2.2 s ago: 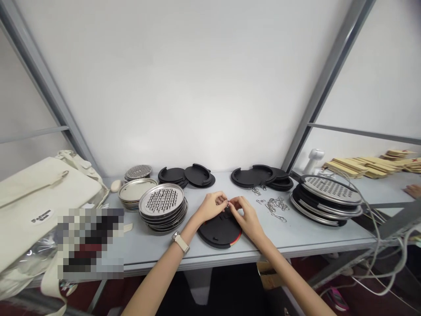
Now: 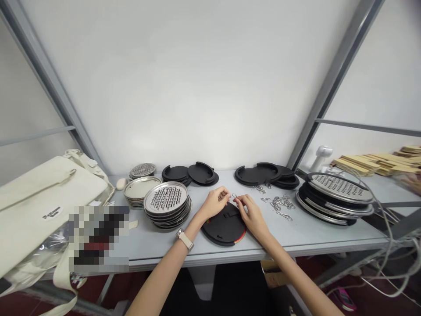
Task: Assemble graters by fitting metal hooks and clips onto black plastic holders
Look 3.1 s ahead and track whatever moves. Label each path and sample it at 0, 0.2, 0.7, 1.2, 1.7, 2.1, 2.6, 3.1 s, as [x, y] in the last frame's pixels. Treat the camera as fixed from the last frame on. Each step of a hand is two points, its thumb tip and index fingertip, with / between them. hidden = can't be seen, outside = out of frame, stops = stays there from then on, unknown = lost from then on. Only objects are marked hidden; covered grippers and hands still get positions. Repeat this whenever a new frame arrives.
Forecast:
left hand: [232, 195]/[230, 199] [235, 198]/[233, 201] [236, 199]/[235, 201] [233, 198]/[232, 197] [239, 216]/[231, 210] [239, 215]/[233, 210] [239, 215]/[238, 209] [239, 215]/[238, 212]
right hand: [238, 201]/[234, 204] [238, 201]/[234, 202] [237, 203]/[233, 202] [236, 203]/[237, 205] [240, 203]/[243, 212] [240, 207]/[239, 217] [240, 205]/[237, 216] [240, 207]/[236, 215]

